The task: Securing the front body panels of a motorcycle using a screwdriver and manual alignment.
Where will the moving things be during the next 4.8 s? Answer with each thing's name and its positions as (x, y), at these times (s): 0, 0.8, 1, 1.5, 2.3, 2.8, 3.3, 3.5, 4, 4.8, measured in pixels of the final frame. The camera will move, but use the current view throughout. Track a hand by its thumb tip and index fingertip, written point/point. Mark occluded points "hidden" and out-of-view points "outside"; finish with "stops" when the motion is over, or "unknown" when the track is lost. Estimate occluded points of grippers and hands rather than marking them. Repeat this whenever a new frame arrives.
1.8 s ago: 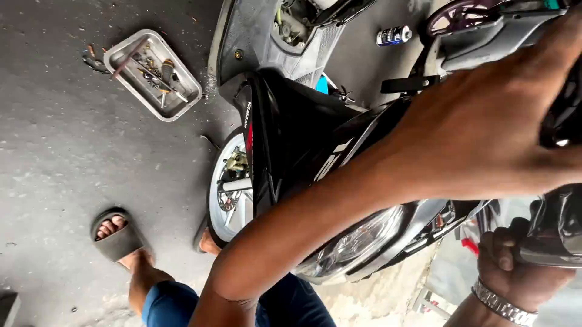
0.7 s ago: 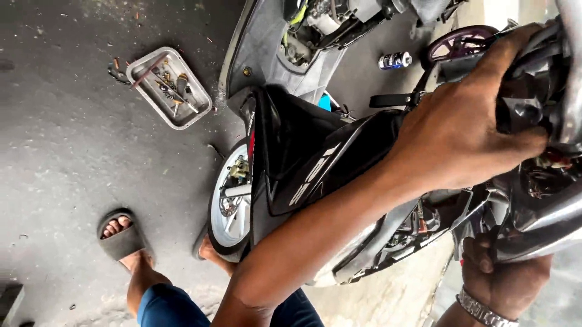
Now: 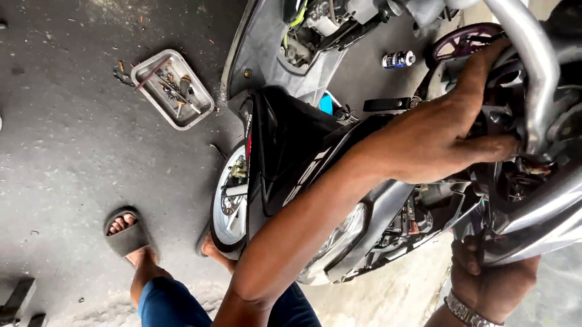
silver-grey handlebar front cover: (538, 223) (518, 216) (516, 219) (560, 190) (552, 234) (486, 223) (508, 227) (502, 228) (495, 230) (492, 214)
left hand: (516, 146)/(502, 36) (508, 110)/(513, 61) (515, 113)/(527, 61) (505, 120)/(512, 70) outside outside outside outside (552, 230)/outside outside
right hand: (518, 232)/(493, 227) (530, 232)/(489, 234) (534, 234)/(492, 242) (530, 225)/(497, 207) (474, 223)/(468, 228) (409, 215)/(405, 210) (416, 239)/(418, 225) (418, 240)/(423, 224) (477, 223)/(430, 200) (505, 223)/(489, 188)

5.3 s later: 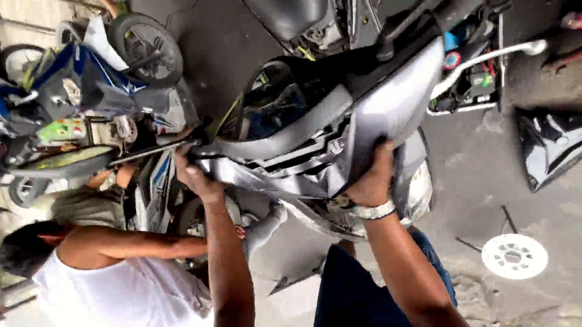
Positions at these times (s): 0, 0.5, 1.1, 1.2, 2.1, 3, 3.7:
silver-grey handlebar front cover: (327, 177) (352, 153) (362, 101) (351, 103) (370, 144) (378, 147) (311, 170)
left hand: (187, 167)/(198, 140) (355, 170)/(306, 93) (369, 140)/(363, 62) (361, 144)/(358, 59) (405, 140)/(364, 53) (429, 95)/(359, 69) (245, 197)/(232, 182)
right hand: (388, 144)/(381, 133) (416, 121)/(408, 95) (372, 190)/(372, 139) (367, 182)/(351, 149) (402, 125)/(381, 92) (418, 99)/(390, 71) (352, 198)/(371, 183)

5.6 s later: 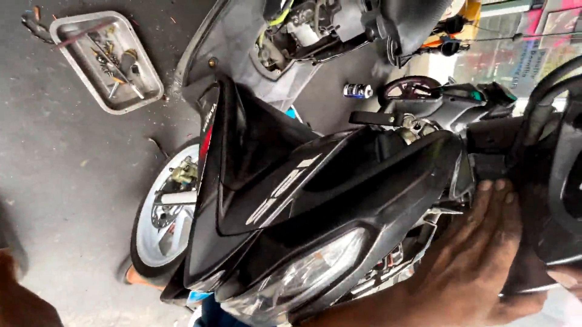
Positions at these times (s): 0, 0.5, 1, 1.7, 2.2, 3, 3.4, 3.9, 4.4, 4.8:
silver-grey handlebar front cover: (550, 254) (560, 257) outside outside outside outside (559, 282) (553, 281) (508, 261) (541, 281)
left hand: (538, 311)/(514, 200) (545, 301)/(512, 194) outside/(581, 179) outside outside outside/(547, 219) outside outside outside outside

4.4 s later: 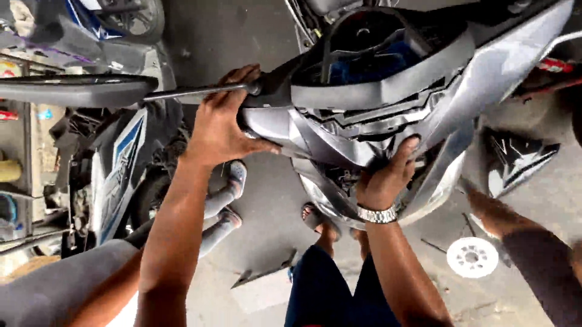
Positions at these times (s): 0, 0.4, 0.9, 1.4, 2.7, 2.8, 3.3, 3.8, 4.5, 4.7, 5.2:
silver-grey handlebar front cover: (382, 141) (383, 147) (351, 146) (368, 143) (365, 142) (369, 145) (359, 140) (376, 151) (388, 138) (396, 134) (403, 134)
left hand: (282, 152)/(256, 87) (276, 144)/(240, 98) (251, 123)/(220, 107) (261, 112)/(231, 113) (255, 139)/(241, 60) (256, 137)/(242, 60) (272, 140)/(263, 64) (282, 149)/(287, 73) (457, 149)/(454, 73) (544, 90)/(501, 17) (525, 77)/(488, 1)
right hand: (389, 156)/(420, 145) (333, 169)/(316, 161) (334, 142)/(301, 135) (329, 142)/(312, 131) (319, 148)/(317, 131) (321, 149)/(319, 133) (394, 134)/(392, 137) (345, 147)/(335, 132) (533, 97)/(506, 75) (496, 60)/(460, 54) (479, 53)/(453, 48)

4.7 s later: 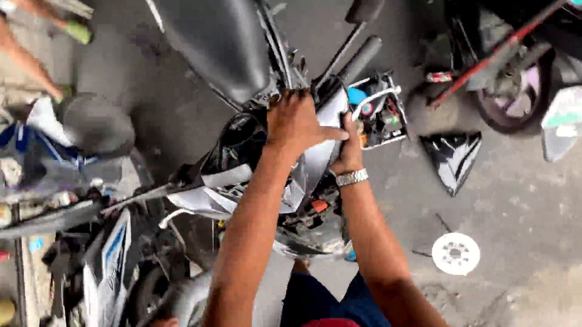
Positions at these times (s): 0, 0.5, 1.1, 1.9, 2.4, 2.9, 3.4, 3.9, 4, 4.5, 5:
silver-grey handlebar front cover: (296, 182) (295, 182) (254, 211) (221, 209) (230, 214) hidden hidden hidden hidden hidden hidden
yellow and black screwdriver: hidden hidden hidden (276, 185) (276, 185) (276, 185) (276, 185) (282, 187) (280, 190) (285, 210) (284, 208)
T-handle socket wrench: hidden hidden hidden hidden hidden (268, 190) (289, 174) (287, 177) (287, 176) (279, 179) (279, 179)
left hand: (348, 135)/(308, 102) (345, 126)/(299, 94) (212, 244)/(194, 235) (203, 217)/(219, 191) (206, 218)/(219, 194) (284, 211)/(288, 208) (281, 169)/(280, 171) (281, 180)/(280, 178) (281, 180)/(280, 179) (285, 188)/(286, 187) (283, 188)/(282, 182)
right hand: (344, 111)/(328, 109) (328, 112)/(314, 112) (208, 214)/(212, 194) (172, 221)/(186, 183) (187, 208)/(191, 175) (275, 279)/(276, 271) (289, 194)/(291, 194) (294, 189)/(294, 188) (294, 189)/(294, 188) (296, 200)/(295, 201) (291, 205)/(291, 198)

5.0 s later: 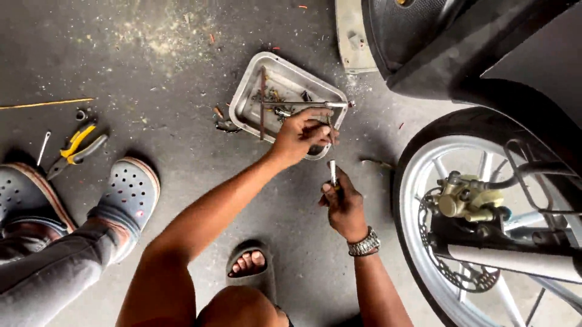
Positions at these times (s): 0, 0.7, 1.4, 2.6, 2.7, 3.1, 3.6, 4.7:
yellow and black screwdriver: (335, 193) (328, 222) (328, 246) (334, 253) (335, 252) (334, 254) (343, 247) (360, 225)
thin screwdriver bit: (331, 130) (322, 167) (319, 197) (327, 198) (329, 198) (327, 198) (352, 190) (341, 171)
bunch of small screws: (282, 109) (282, 109) (284, 112) (273, 105) (272, 104) (276, 109) (303, 124) (317, 194)
left hand: (328, 130)/(333, 112) (328, 155)/(331, 163) (292, 127)/(295, 120) (288, 124)/(289, 128) (288, 123)/(286, 128) (279, 124)/(283, 119) (308, 125)/(308, 125) (318, 179)/(324, 177)
right hand: (327, 185)/(331, 167) (322, 199)/(319, 182) (313, 223)/(317, 211) (320, 227)/(323, 215) (321, 226)/(323, 215) (320, 226)/(321, 215) (328, 218)/(325, 218) (325, 204)/(333, 204)

